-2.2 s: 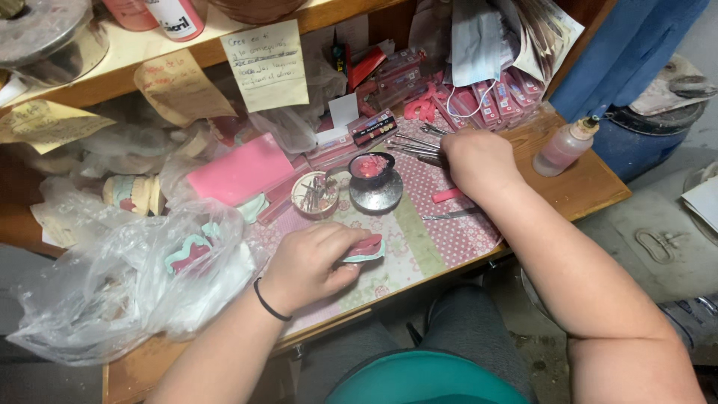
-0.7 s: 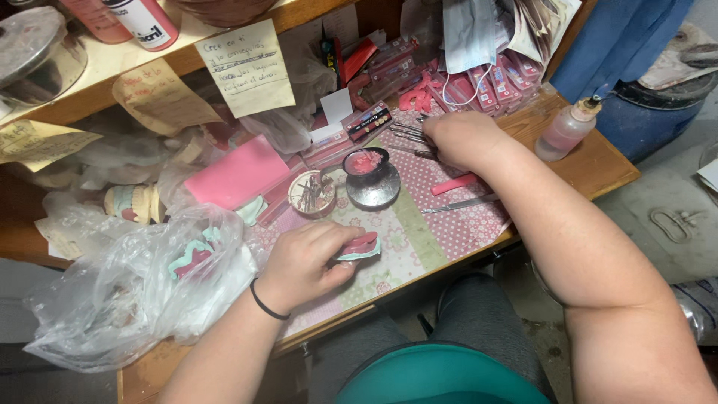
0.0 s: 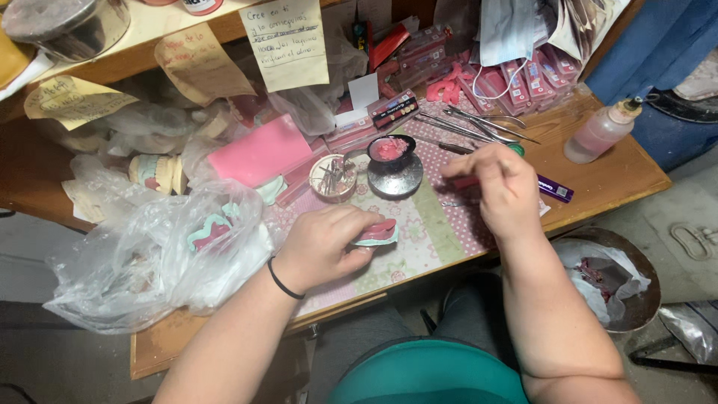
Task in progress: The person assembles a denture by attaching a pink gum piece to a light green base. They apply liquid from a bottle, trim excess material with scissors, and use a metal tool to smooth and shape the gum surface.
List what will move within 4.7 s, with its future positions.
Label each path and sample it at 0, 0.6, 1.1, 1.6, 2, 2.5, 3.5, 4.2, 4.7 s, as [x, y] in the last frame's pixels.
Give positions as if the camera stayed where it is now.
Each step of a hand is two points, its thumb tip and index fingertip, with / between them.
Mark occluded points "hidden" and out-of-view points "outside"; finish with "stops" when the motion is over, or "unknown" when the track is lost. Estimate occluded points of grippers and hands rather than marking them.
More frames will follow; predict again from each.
metal wax spatula: [494, 180] [502, 171] [446, 162] [452, 162] [457, 162] [452, 165] [452, 165] [452, 167] [437, 168]
right hand: [482, 150]/[465, 175] [479, 171]/[481, 170] [441, 152]/[432, 154] [458, 150]/[436, 155] [453, 153]/[434, 154] [453, 154]/[435, 156] [452, 158]/[437, 157] [452, 161]/[437, 158] [442, 162]/[429, 161]

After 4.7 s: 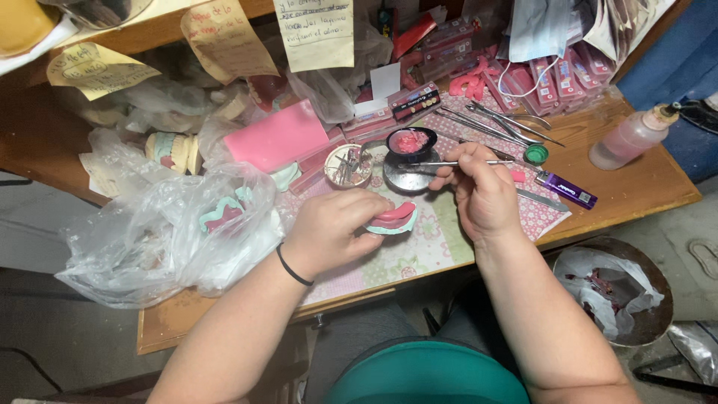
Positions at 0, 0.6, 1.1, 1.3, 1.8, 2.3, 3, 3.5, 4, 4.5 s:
metal wax spatula: [458, 164] [479, 156] [482, 163] [485, 159] [481, 165] [456, 210] [459, 212] [469, 201] [476, 157] [476, 190]
right hand: [463, 158]/[450, 156] [487, 153]/[475, 150] [485, 153]/[474, 154] [495, 152]/[481, 152] [486, 155]/[474, 158] [468, 208]/[452, 208] [465, 212]/[455, 214] [480, 196]/[467, 200] [488, 147]/[478, 152] [496, 180]/[479, 185]

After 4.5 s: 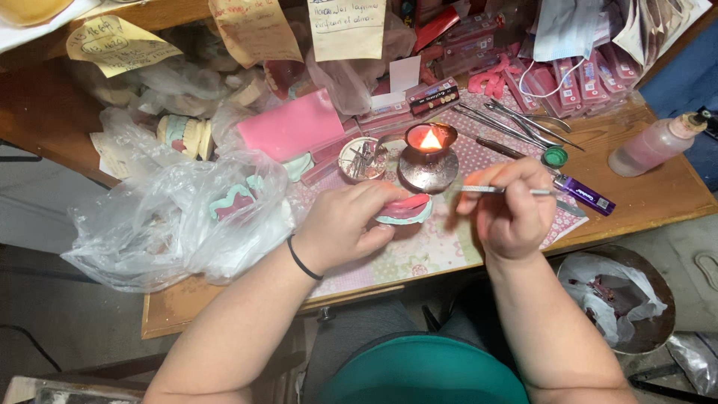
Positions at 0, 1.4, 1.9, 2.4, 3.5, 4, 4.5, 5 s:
light green dental model with pink wax gum: [405, 209] [408, 207] [405, 206] [403, 203] [402, 200] [399, 197] stops
metal wax spatula: [496, 190] [507, 156] [497, 155] [491, 200] [487, 204] [516, 165] [501, 158] [487, 196]
left hand: [393, 223]/[404, 198] [390, 220]/[412, 195] [393, 219]/[411, 197] [390, 210]/[408, 192] [388, 208]/[406, 189] stops
right hand: [517, 180]/[499, 184] [523, 147]/[508, 151] [511, 145]/[497, 150] [520, 191]/[492, 198] [502, 201]/[480, 205] [536, 155]/[513, 157] [513, 146]/[497, 151] [520, 189]/[493, 193]

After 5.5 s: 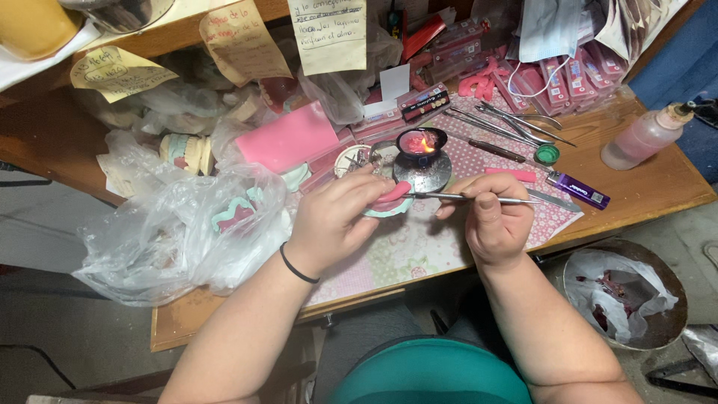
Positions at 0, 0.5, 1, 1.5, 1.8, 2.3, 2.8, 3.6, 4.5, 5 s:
light green dental model with pink wax gum: [387, 200] [387, 200] [386, 198] [387, 197] [385, 196] [384, 195] [384, 194] [378, 188] stops
metal wax spatula: [469, 198] [468, 199] [491, 158] [491, 161] [481, 192] [467, 195] [467, 196] [487, 157] [463, 191] [466, 192]
left hand: [379, 213]/[390, 188] [380, 213]/[391, 187] [378, 212]/[388, 186] [377, 211]/[387, 187] [375, 209]/[386, 185] [375, 208]/[385, 184] [376, 209]/[387, 184] [371, 202]/[381, 175] stops
right hand: [486, 195]/[469, 198] [485, 198]/[468, 200] [502, 146]/[488, 151] [503, 149]/[488, 151] [502, 184]/[481, 188] [478, 192]/[465, 193] [476, 193]/[464, 193] [498, 146]/[486, 150] [469, 187]/[455, 189] [472, 186]/[457, 189]

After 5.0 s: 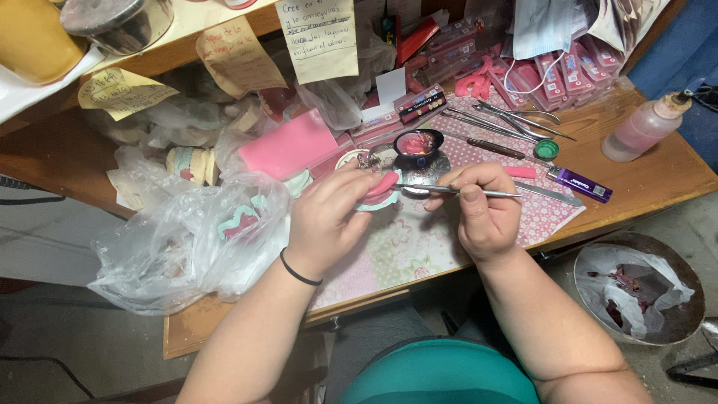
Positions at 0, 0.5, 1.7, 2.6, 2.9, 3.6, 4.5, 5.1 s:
metal wax spatula: [462, 191] [484, 153] [458, 190] [491, 160] [488, 157] [455, 194] [458, 192] [488, 155]
right hand: [467, 185]/[454, 189] [496, 141]/[482, 147] [466, 185]/[454, 188] [502, 149]/[487, 154] [496, 144]/[482, 150] [462, 188]/[451, 192] [465, 187]/[453, 191] [500, 143]/[487, 147]

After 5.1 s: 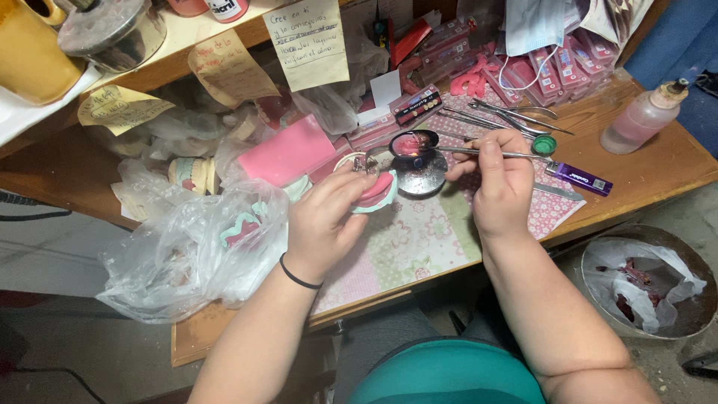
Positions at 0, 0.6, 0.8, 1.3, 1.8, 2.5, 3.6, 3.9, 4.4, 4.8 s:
metal wax spatula: [482, 153] [472, 181] [452, 192] [449, 193] [461, 189] [482, 171] [463, 180] [486, 207] [484, 178] [477, 189]
metal burner with wax melting dish: [417, 164] [417, 164] [417, 164] [417, 164] [417, 164] [417, 164] [417, 164] [416, 178] stops
right hand: [494, 140]/[482, 145] [485, 172]/[469, 177] [460, 186]/[450, 190] [457, 189]/[446, 194] [475, 184]/[462, 187] [502, 165]/[483, 165] [474, 138]/[465, 139] [495, 175]/[482, 175] [508, 150]/[499, 153] [485, 166]/[476, 167]

